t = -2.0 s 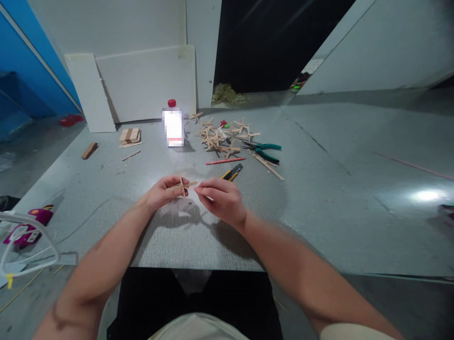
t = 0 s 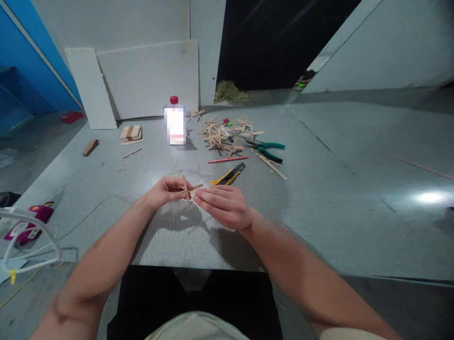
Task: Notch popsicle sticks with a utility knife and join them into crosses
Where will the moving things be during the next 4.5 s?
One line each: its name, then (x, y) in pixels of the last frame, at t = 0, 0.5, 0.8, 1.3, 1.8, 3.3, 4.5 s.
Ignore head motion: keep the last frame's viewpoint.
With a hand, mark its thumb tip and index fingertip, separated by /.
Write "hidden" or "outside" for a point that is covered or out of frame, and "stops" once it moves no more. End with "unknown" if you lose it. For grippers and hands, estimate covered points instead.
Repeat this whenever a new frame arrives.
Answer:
wooden popsicle stick cross: (187, 190) (184, 192) (184, 190) (181, 190) (173, 175) (172, 162) (171, 162)
single wooden popsicle stick: (193, 197) (192, 198) (192, 196) (191, 192) (202, 171) (196, 185) (193, 194)
left hand: (186, 193)/(192, 188) (184, 194)/(190, 188) (184, 194)/(190, 187) (180, 192)/(186, 186) (172, 175)/(175, 171) (175, 173)/(172, 165) (184, 190)/(184, 184)
right hand: (203, 207)/(193, 203) (201, 210)/(192, 208) (202, 208)/(192, 207) (203, 204)/(193, 202) (220, 178)/(213, 177) (198, 188)/(197, 181) (217, 181)/(219, 178)

